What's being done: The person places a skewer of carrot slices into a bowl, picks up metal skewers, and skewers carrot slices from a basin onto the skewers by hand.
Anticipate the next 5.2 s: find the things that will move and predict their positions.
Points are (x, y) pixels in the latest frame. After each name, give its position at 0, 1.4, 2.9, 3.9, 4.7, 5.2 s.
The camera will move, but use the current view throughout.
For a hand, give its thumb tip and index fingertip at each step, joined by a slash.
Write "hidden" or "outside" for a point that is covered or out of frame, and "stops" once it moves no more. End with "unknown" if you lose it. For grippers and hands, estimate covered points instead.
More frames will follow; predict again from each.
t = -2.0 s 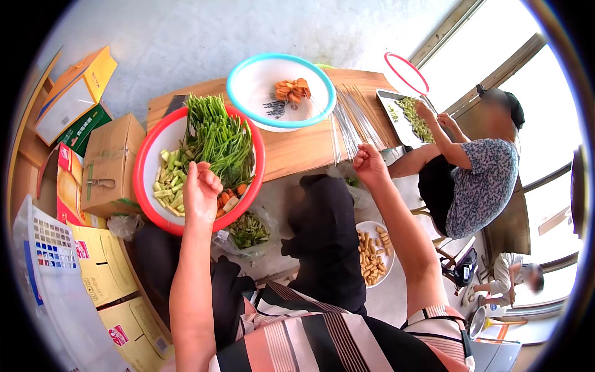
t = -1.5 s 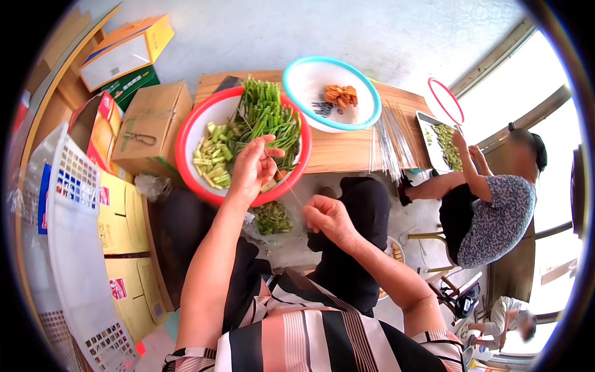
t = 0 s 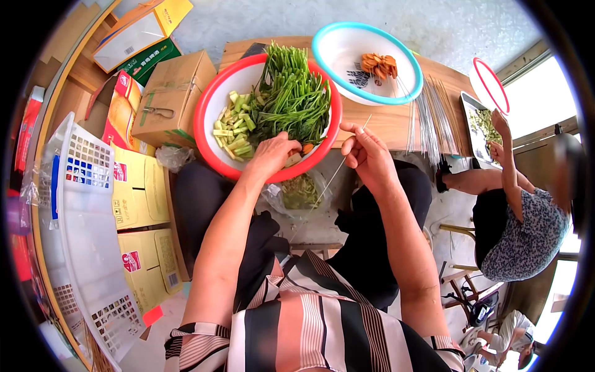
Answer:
thin metal skewer: (338, 168) (331, 198) (334, 202) (319, 189) (320, 177) (320, 173)
left hand: (288, 152)/(298, 148) (285, 124)/(286, 120) (295, 131)/(297, 126) (274, 114)/(297, 116) (285, 119)/(310, 123) (288, 119)/(312, 123)
right hand: (360, 129)/(342, 128) (311, 154)/(300, 150) (309, 152)/(298, 151) (303, 159)/(297, 162) (305, 149)/(301, 152) (308, 147)/(304, 151)

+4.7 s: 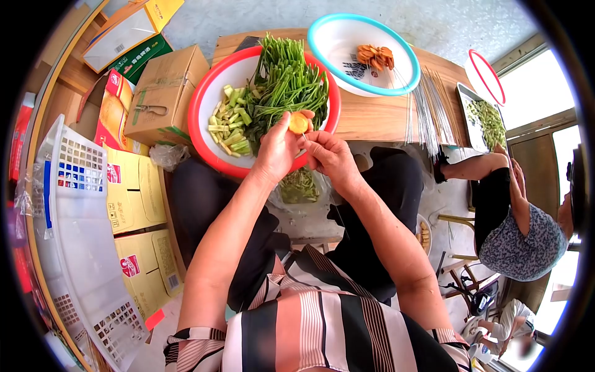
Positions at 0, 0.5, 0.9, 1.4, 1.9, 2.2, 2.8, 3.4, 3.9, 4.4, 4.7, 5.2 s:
thin metal skewer: (322, 170) (322, 166) (342, 160) (346, 162) (342, 165) (345, 163) (354, 161) (358, 164) (363, 166) (361, 167) (357, 168) (336, 162)
round carrot slice: (297, 123) (302, 124) (334, 112) (334, 116) (329, 120) (334, 118) (346, 114) (350, 117) (354, 118) (353, 119) (346, 122) (319, 133)
round carrot slice: hidden hidden hidden hidden hidden hidden hidden hidden hidden (292, 120) (291, 121) (286, 98)
left hand: (284, 111)/(310, 115) (287, 111)/(312, 115) (282, 132)/(281, 133) (276, 151)/(273, 141) (280, 148)/(270, 139) (289, 146)/(286, 142) (299, 129)/(303, 114) (292, 137)/(294, 135) (280, 148)/(282, 142) (290, 125)/(294, 121) (289, 114)/(291, 114) (279, 102)/(284, 91)
right hand: (306, 142)/(302, 145) (309, 140)/(304, 144) (338, 130)/(330, 133) (340, 134)/(332, 137) (334, 137)/(326, 141) (337, 135)/(329, 139) (350, 132)/(341, 135) (354, 134)/(345, 138) (358, 135)/(349, 140) (356, 135)/(347, 140) (350, 139)/(342, 143) (330, 148)/(320, 152)

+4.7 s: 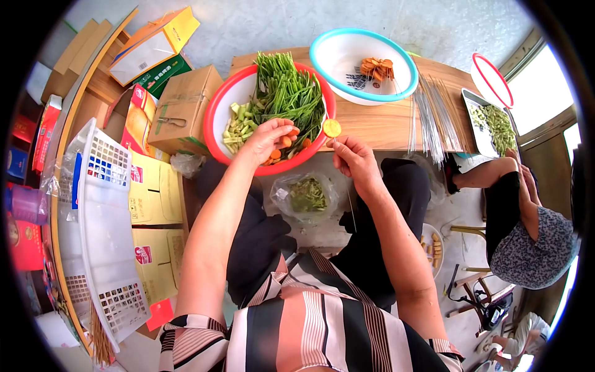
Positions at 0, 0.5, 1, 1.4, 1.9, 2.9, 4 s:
thin metal skewer: (344, 169) (325, 164) (320, 166) (318, 166) (317, 166) (317, 169) (307, 169)
round carrot slice: (332, 128) (308, 139) (301, 142) (298, 144) (297, 144) (298, 145) (289, 140)
round carrot slice: (290, 131) (282, 111) (275, 115) (274, 115) (275, 116) (278, 118) (278, 121)
left hand: (288, 125)/(290, 125) (276, 114)/(281, 105) (265, 112)/(282, 104) (265, 112)/(281, 103) (265, 111)/(281, 103) (268, 113)/(285, 103) (265, 113)/(291, 109)
right hand: (337, 143)/(329, 147) (318, 152)/(311, 156) (311, 155)/(305, 159) (308, 156)/(302, 161) (307, 156)/(301, 160) (307, 156)/(301, 162) (296, 153)/(290, 158)

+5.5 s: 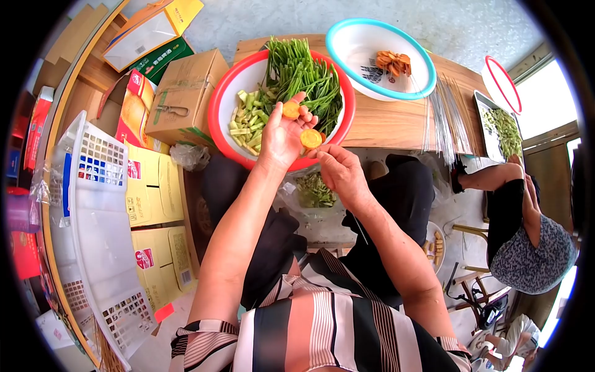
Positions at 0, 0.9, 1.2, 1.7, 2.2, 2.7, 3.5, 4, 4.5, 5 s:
thin metal skewer: (329, 170) (332, 170) (332, 170) (321, 166) (322, 165) (358, 154) (354, 161) (331, 170) stops
round carrot slice: (311, 139) (314, 137) (313, 136) (296, 127) (304, 135) (348, 122) (340, 132) (317, 147) stops
round carrot slice: (291, 110) (297, 111) (299, 113) (286, 111) (295, 119) (340, 104) (330, 114) (304, 132) stops
left hand: (281, 102)/(304, 96) (289, 101)/(311, 98) (290, 102)/(313, 99) (270, 104)/(299, 95) (280, 107)/(306, 104) (281, 112)/(286, 115) (276, 143)/(276, 141) (274, 107)/(276, 100) stops
right hand: (320, 152)/(311, 158) (325, 151)/(313, 156) (323, 149)/(313, 155) (311, 154)/(305, 157) (312, 147)/(306, 152) (354, 138)/(345, 142) (348, 146)/(340, 153) (326, 161)/(322, 168) stops

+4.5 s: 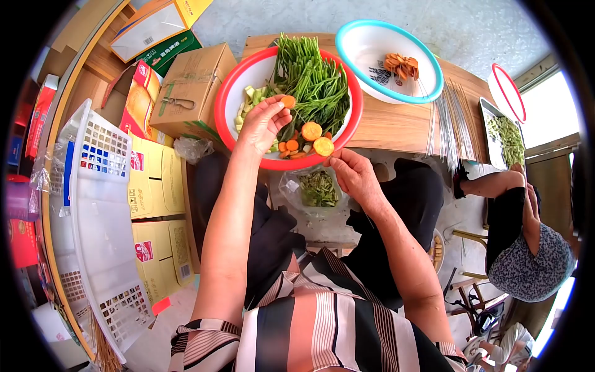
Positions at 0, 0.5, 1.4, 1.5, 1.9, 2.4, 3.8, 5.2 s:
thin metal skewer: (337, 170) (337, 170) (335, 170) (333, 169) (325, 169) (328, 167) (329, 156) (322, 138)
round carrot slice: (324, 146) (323, 146) (320, 147) (317, 147) (309, 149) (314, 148) (318, 137) (294, 112)
round carrot slice: (311, 131) (311, 131) (308, 131) (304, 132) (296, 132) (301, 131) (307, 118) (279, 100)
round carrot slice: (288, 101) (288, 102) (283, 100) (278, 100) (271, 100) (278, 98) (298, 101) (265, 90)
left hand: (279, 103)/(284, 97) (279, 103)/(283, 97) (271, 99)/(279, 96) (266, 98)/(275, 96) (257, 96)/(274, 93) (266, 94)/(282, 92) (287, 98)/(303, 90) (254, 90)/(262, 83)
right hand: (333, 160)/(328, 167) (332, 161)/(328, 167) (330, 161)/(327, 169) (326, 161)/(324, 168) (319, 164)/(318, 172) (323, 162)/(319, 169) (324, 153)/(320, 158) (339, 155)/(338, 148)

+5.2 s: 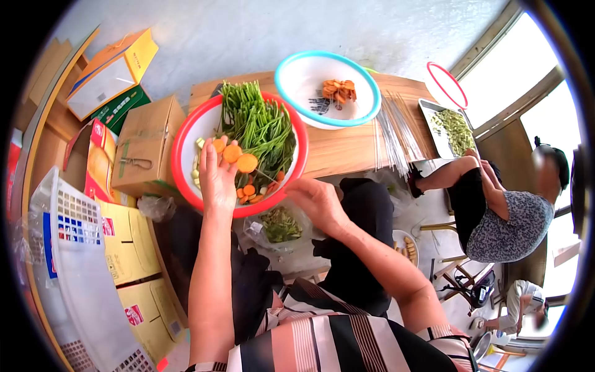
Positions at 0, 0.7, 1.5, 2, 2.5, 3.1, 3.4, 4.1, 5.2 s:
thin metal skewer: (276, 182) (370, 93) hidden hidden hidden hidden hidden hidden hidden
round carrot slice: (247, 163) (354, 82) hidden hidden hidden hidden hidden hidden hidden
round carrot slice: (232, 153) (350, 79) hidden hidden hidden hidden hidden hidden hidden
round carrot slice: (218, 146) (346, 75) hidden hidden hidden hidden hidden hidden hidden
thin metal skewer: hidden hidden hidden hidden hidden (391, 151) (396, 157) (291, 223) (271, 213)
left hand: (208, 147)/(213, 138) (230, 146)/(240, 139) (237, 149)/(249, 144) (249, 150)/(260, 148) (255, 151)/(265, 149) (254, 150)/(264, 149) (253, 151)/(263, 148) (252, 153)/(270, 151) (234, 153)/(249, 152)
right hand: (294, 194)/(292, 188) (365, 98)/(365, 100) (407, 144)/(405, 147) (395, 173)/(394, 177) (391, 168)/(391, 171) (392, 170)/(392, 172) (397, 175)/(398, 179) (317, 260)/(321, 265) outside

